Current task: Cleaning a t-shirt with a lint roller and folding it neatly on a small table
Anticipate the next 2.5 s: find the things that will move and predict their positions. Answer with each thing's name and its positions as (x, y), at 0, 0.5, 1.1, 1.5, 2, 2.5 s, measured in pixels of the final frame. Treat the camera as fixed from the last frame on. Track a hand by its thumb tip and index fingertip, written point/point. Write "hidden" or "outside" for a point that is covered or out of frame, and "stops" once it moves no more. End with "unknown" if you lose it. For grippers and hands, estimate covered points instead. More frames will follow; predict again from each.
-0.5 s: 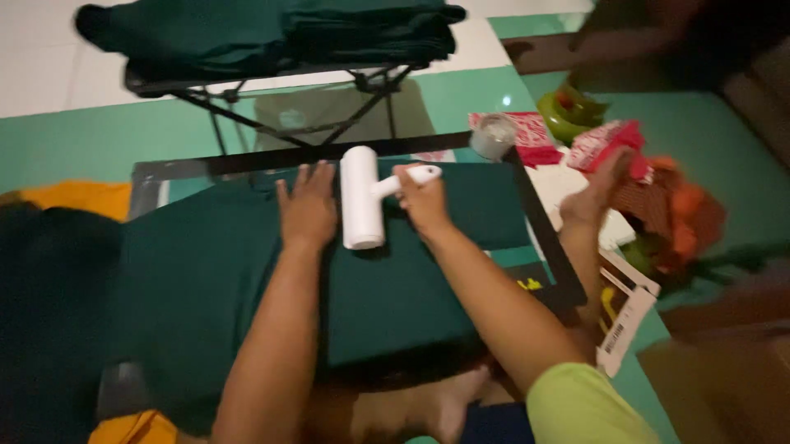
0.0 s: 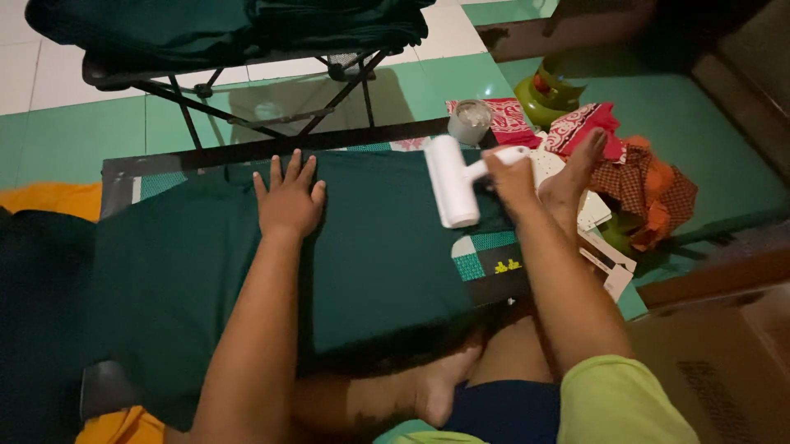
white lint roller: (460, 179) (437, 187) (503, 173) (391, 210) (501, 185) (381, 223)
right hand: (483, 157)/(485, 155) (472, 160)/(471, 165) (538, 160)/(581, 149) (411, 178)/(412, 180) (530, 163)/(554, 159) (404, 194)/(405, 197)

